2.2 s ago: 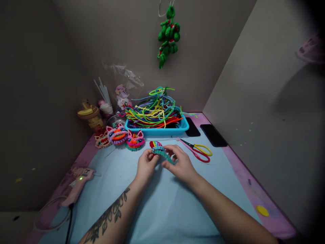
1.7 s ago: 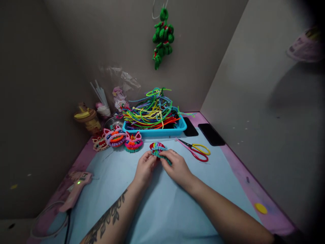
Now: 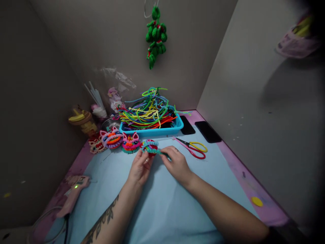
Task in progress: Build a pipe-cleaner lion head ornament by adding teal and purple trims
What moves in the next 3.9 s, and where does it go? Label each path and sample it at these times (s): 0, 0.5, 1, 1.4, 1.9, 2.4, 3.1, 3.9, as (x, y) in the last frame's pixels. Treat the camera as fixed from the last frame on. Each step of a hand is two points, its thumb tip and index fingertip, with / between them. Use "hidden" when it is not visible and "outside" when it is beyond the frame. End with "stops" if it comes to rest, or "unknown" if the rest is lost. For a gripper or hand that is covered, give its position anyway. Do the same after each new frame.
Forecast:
left hand: (148, 151)/(147, 149) (151, 153)/(154, 151) (152, 153)/(155, 152) (148, 153)/(151, 151) (151, 159)/(151, 155) (151, 160)/(151, 155) (156, 155)/(154, 152) (149, 150)/(148, 151)

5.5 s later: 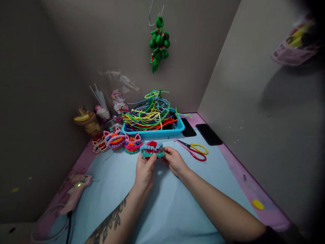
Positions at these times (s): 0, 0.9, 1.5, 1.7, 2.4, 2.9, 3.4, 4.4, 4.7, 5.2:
left hand: (156, 154)/(151, 150) (148, 156)/(147, 152) (146, 158)/(145, 154) (147, 157)/(146, 152) (148, 156)/(147, 151) (151, 155)/(150, 152) (150, 153)/(150, 147) (150, 157)/(151, 152) (149, 157)/(150, 151) (151, 152)/(151, 146)
right hand: (161, 152)/(163, 154) (169, 159)/(167, 160) (168, 162)/(165, 161) (168, 162)/(165, 160) (169, 159)/(167, 162) (171, 159)/(168, 161) (169, 155)/(165, 155) (171, 158)/(170, 161) (169, 161)/(168, 163) (167, 155)/(163, 155)

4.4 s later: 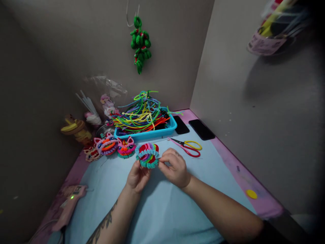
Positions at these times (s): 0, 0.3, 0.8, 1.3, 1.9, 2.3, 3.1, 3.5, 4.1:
rainbow pipe-cleaner lion head with teal trim: (148, 155) (147, 156) (145, 152) (144, 151) (143, 151) (142, 150) (145, 152) stops
left hand: (141, 161)/(142, 156) (140, 161)/(141, 155) (141, 156)/(141, 150) (139, 155)/(137, 148) (139, 157)/(137, 148) (140, 156)/(135, 146) (140, 159)/(140, 155) (142, 159)/(141, 154) (143, 155)/(142, 152)
right hand: (161, 160)/(160, 163) (159, 163)/(158, 166) (157, 157)/(154, 158) (156, 156)/(155, 158) (153, 159)/(155, 158) (153, 156)/(156, 157) (155, 158)/(157, 153) (157, 156)/(160, 153) (156, 155)/(160, 153)

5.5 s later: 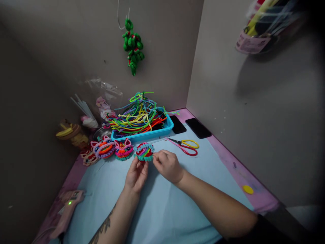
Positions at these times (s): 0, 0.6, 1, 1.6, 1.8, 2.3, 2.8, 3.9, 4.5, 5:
rainbow pipe-cleaner lion head with teal trim: (145, 152) (146, 153) (146, 153) (146, 154) (148, 152) (149, 165) (146, 167) (144, 161) stops
left hand: (138, 157)/(140, 152) (141, 157)/(141, 154) (142, 159)/(141, 155) (142, 159)/(143, 154) (143, 158)/(144, 150) (150, 177)/(149, 155) (151, 171)/(150, 157) (148, 162)/(144, 151) (149, 163)/(147, 152) (149, 163)/(148, 151)
right hand: (155, 158)/(155, 162) (152, 157)/(158, 154) (154, 158)/(160, 153) (154, 158)/(160, 153) (156, 155)/(164, 151) (154, 168)/(160, 159) (153, 168)/(156, 161) (153, 160)/(153, 158) (153, 161)/(153, 161) (154, 163)/(155, 163)

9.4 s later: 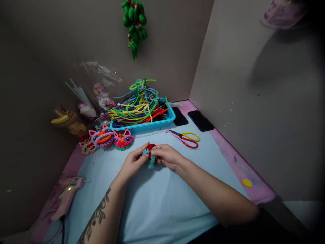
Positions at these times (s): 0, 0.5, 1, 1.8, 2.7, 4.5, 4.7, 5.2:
rainbow pipe-cleaner lion head with teal trim: (149, 154) (149, 154) (149, 154) (149, 153) (148, 154) (159, 137) (160, 136) (149, 140)
left hand: (151, 154)/(151, 144) (151, 155)/(149, 144) (151, 155)/(150, 143) (151, 156)/(148, 144) (151, 157)/(149, 143) (131, 130)/(127, 132) (139, 138)/(136, 141) (144, 146)/(147, 144)
right hand: (151, 153)/(153, 154) (150, 155)/(152, 156) (151, 154)/(153, 155) (148, 157)/(153, 157) (151, 157)/(156, 156) (165, 135)/(162, 134) (168, 134)/(165, 132) (157, 142)/(156, 142)

